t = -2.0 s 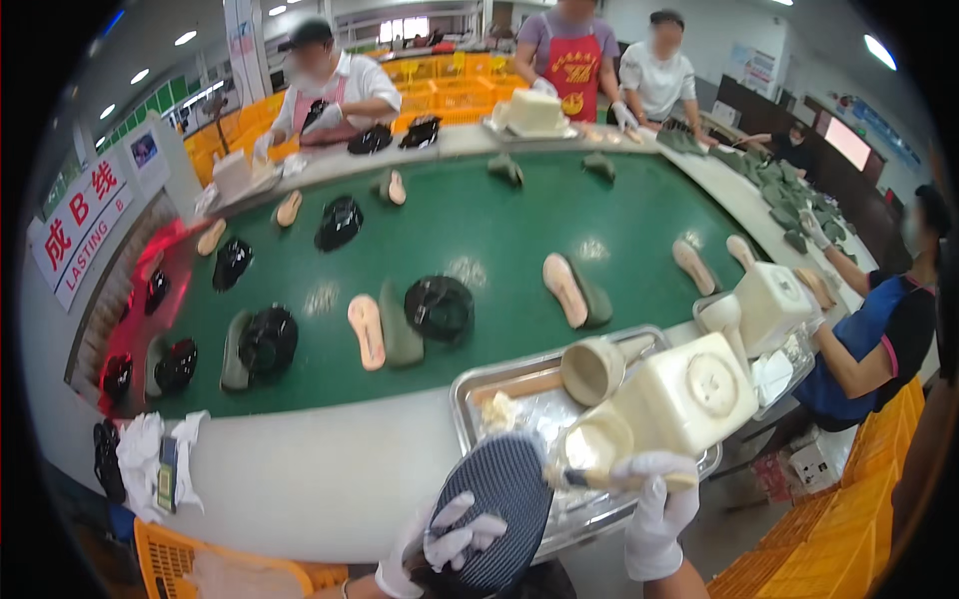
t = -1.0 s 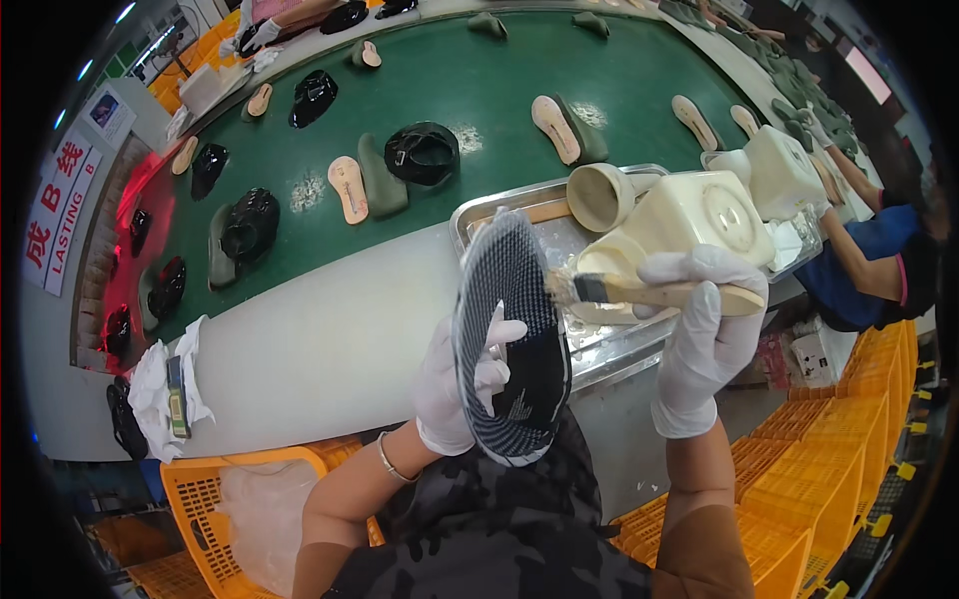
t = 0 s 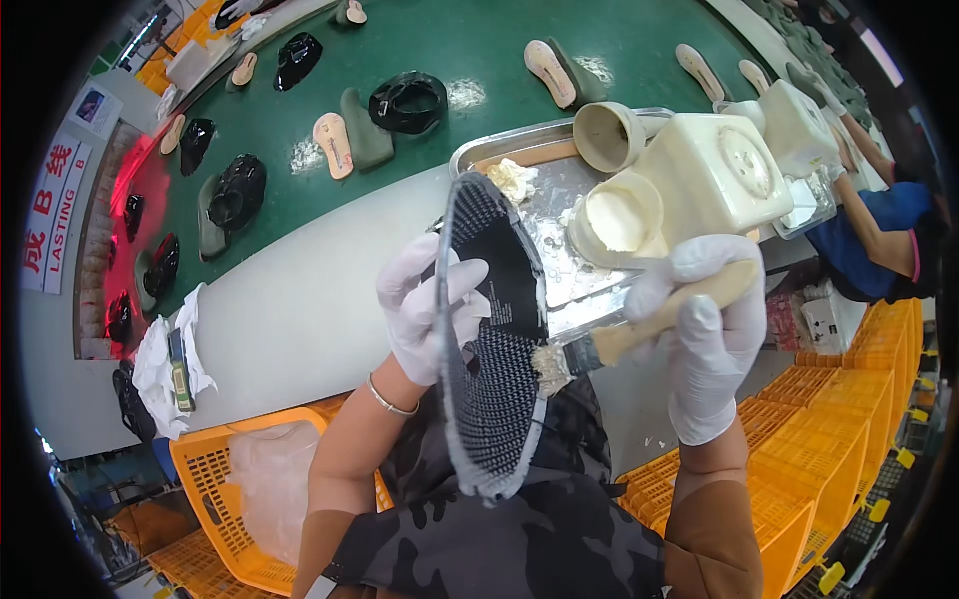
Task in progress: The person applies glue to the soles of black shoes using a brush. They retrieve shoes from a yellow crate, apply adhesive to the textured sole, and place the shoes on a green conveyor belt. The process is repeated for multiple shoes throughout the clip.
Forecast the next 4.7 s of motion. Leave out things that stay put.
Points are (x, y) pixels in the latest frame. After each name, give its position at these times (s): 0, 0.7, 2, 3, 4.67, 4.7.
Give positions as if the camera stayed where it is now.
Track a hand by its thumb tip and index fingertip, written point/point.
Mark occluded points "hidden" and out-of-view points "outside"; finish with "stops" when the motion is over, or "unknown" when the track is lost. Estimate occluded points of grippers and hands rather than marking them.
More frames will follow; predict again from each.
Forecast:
black shoe upper with mesh lining: (493, 337) (482, 294) (391, 246) (584, 15) (541, 60) (541, 60)
wooden glue brush: (637, 329) (623, 238) (622, 275) (622, 275) (639, 270) (639, 269)
left hand: (479, 312)/(475, 282) (442, 286)/(447, 264) (414, 298)/(411, 297) (353, 226)/(343, 199) (362, 255)/(343, 221) (364, 264)/(345, 230)
right hand: (702, 293)/(686, 259) (650, 222)/(668, 198) (521, 386)/(515, 355) (591, 31)/(599, 38) (652, 298)/(665, 285) (660, 293)/(672, 280)

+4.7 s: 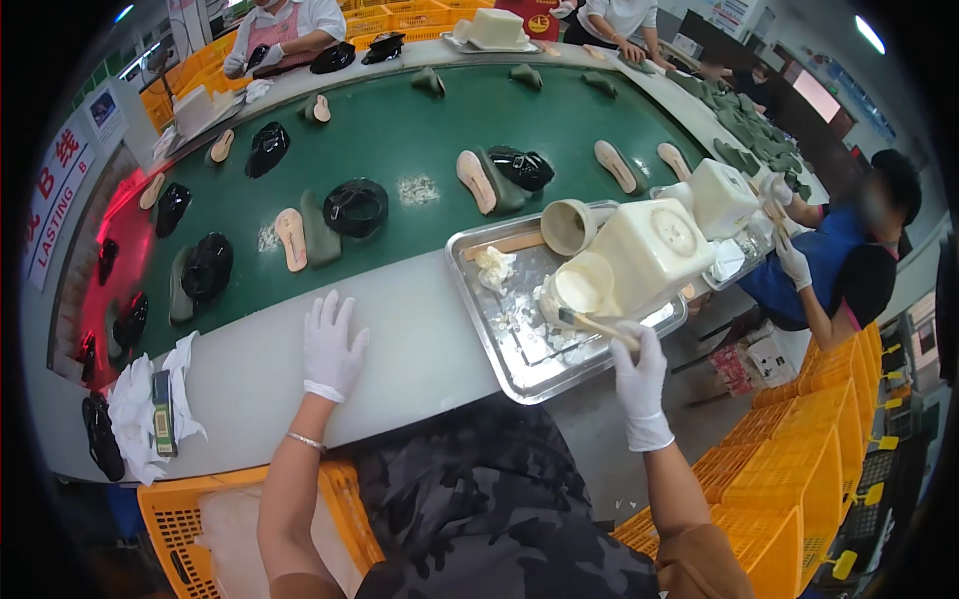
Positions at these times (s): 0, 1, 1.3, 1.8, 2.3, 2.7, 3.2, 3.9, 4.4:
wooden glue brush: (596, 326) (607, 285) (614, 264) hidden hidden hidden hidden hidden hidden
left hand: (362, 334)/(347, 301) (282, 426)/(265, 411) (278, 404)/(270, 404) (280, 400)/(272, 405) (255, 558)/(230, 551) unknown
right hand: (616, 342)/(624, 331) (602, 290)/(603, 274) (480, 397)/(485, 388) (398, 383)/(414, 388) (374, 422)/(339, 395) (298, 542)/(256, 527) outside outside outside

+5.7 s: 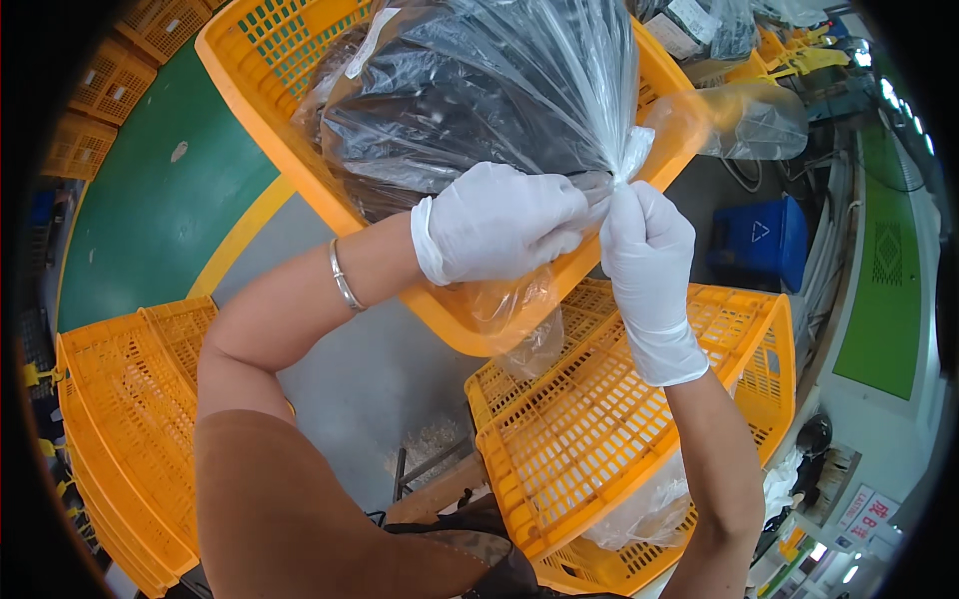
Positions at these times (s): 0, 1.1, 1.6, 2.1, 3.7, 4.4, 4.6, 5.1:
clear plastic bag of black uppers: (479, 112) (505, 102) (524, 82) (506, 83) (503, 134) (515, 103) (516, 94) (481, 90)
stack of glossy black shoe uppers: hidden hidden hidden hidden (529, 219) (508, 173) (510, 176) (553, 177)
left hand: (558, 241)/(557, 220) (541, 197)/(551, 187) (564, 217)/(550, 210) (567, 241)/(562, 225) (565, 73)/outside (512, 64)/(486, 3) (523, 82)/(508, 16) (530, 79)/(516, 40)
right hand: (611, 193)/(609, 232) (581, 286)/(593, 300) (630, 194)/(625, 155) (596, 169)/(606, 135) (483, 437)/(498, 429) (509, 195)/(510, 167) (485, 216)/(485, 188) (554, 195)/(574, 153)

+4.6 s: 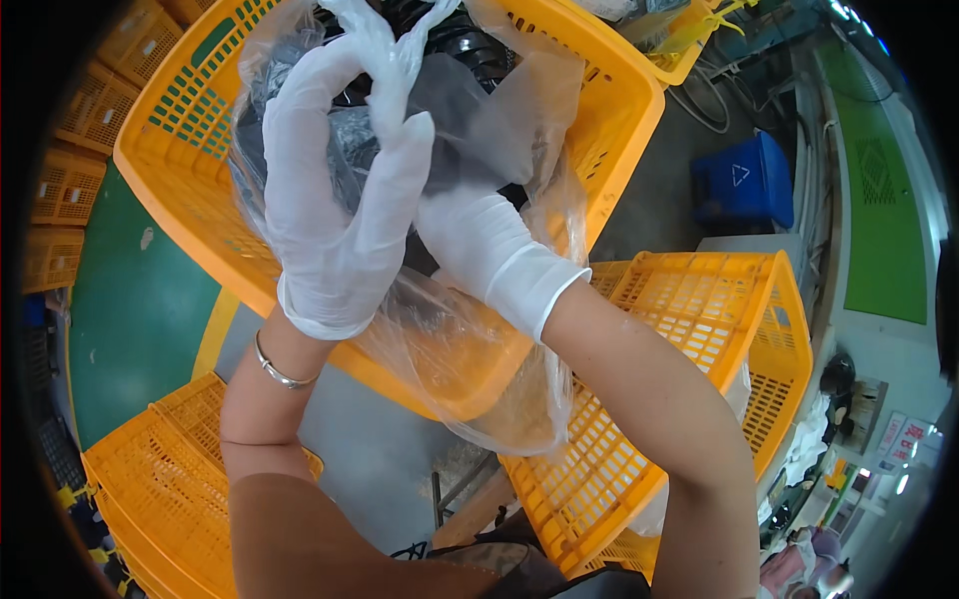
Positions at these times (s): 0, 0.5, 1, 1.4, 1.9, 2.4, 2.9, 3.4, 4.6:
clear plastic bag of black uppers: (405, 150) (378, 150) (417, 109) hidden hidden hidden hidden hidden (551, 314)
stack of glossy black shoe uppers: (457, 202) (487, 215) (795, 495) outside outside outside (680, 598) outside outside
left hand: (411, 129)/(366, 57) (425, 116)/(395, 75) (445, 123)/(443, 119) (725, 399)/(727, 393) (714, 398)/(718, 392) (710, 384)/(717, 378) (706, 367)/(715, 358) (699, 299)/(713, 283) outside
right hand: (440, 253)/(434, 223) (492, 236)/(506, 178) (796, 553)/(809, 494) outside outside outside outside outside outside

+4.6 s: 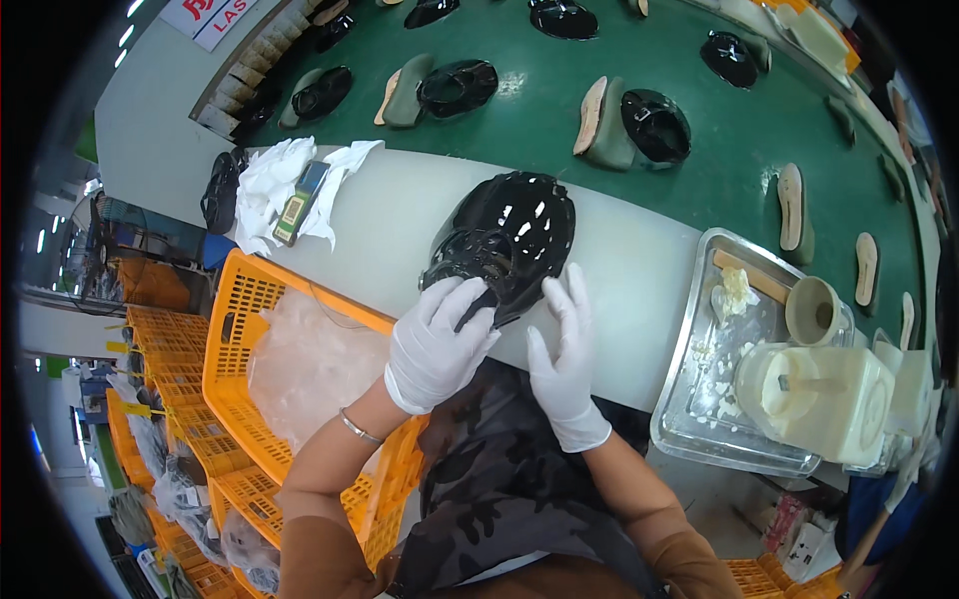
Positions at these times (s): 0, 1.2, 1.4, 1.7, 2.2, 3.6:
wooden glue brush: (809, 383) (809, 383) (809, 383) (809, 383) (810, 384) (819, 433)
stack of glossy black shoe uppers: (502, 244) (483, 221) stops
black shoe upper with mesh lining: hidden (439, 215) (391, 226) (516, 291) (611, 369) (704, 420)
left hand: (489, 330)/(487, 311) (387, 219)/(398, 202) (346, 251)/(343, 208) (491, 322)/(492, 316) (596, 377)/(613, 347) (691, 441)/(695, 433)
right hand: (534, 329)/(555, 281) (547, 325)/(540, 308) (568, 359)/(566, 340) (785, 443)/(811, 432) (823, 375)/(859, 365) (836, 448)/(828, 413)

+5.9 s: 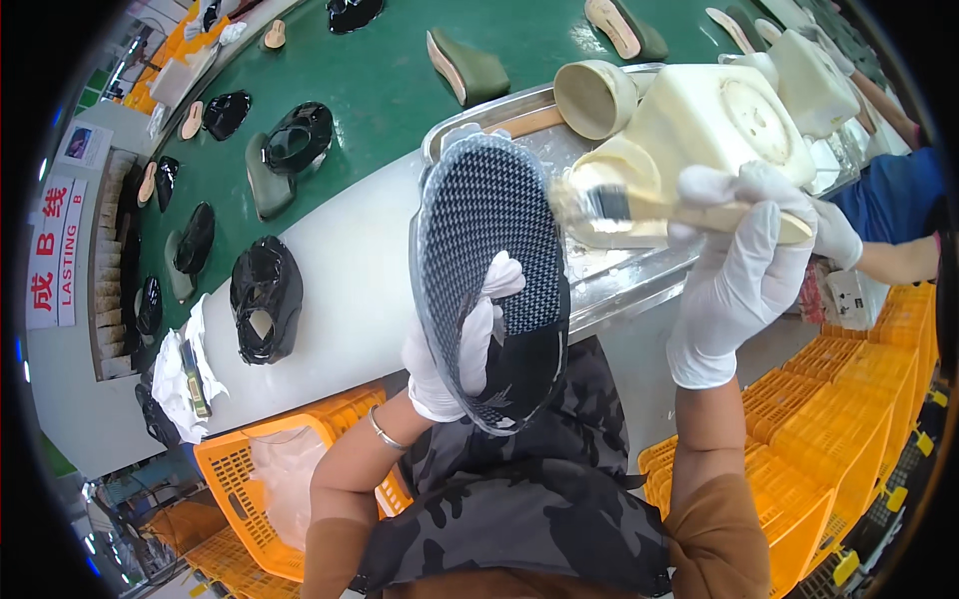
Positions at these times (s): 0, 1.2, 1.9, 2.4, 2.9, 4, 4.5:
wooden glue brush: (674, 213) (647, 296) (636, 295) (700, 119) (687, 118) (684, 133) (695, 104)
black shoe upper with mesh lining: (491, 282) (480, 317) (426, 288) (430, 162) (485, 29) (449, 63) (449, 63)
left hand: (481, 309)/(488, 266) (468, 242)/(476, 237) (439, 266)/(419, 215) (394, 175)/(392, 142) (474, 38)/(465, 15) (426, 321)/(426, 298) (211, 378)/(204, 372)
right hand: (773, 204)/(754, 174) (690, 236)/(696, 196) (649, 297)/(680, 265) (715, 89)/(723, 68) (686, 110)/(690, 93) (706, 74)/(694, 60) (718, 63)/(707, 50)

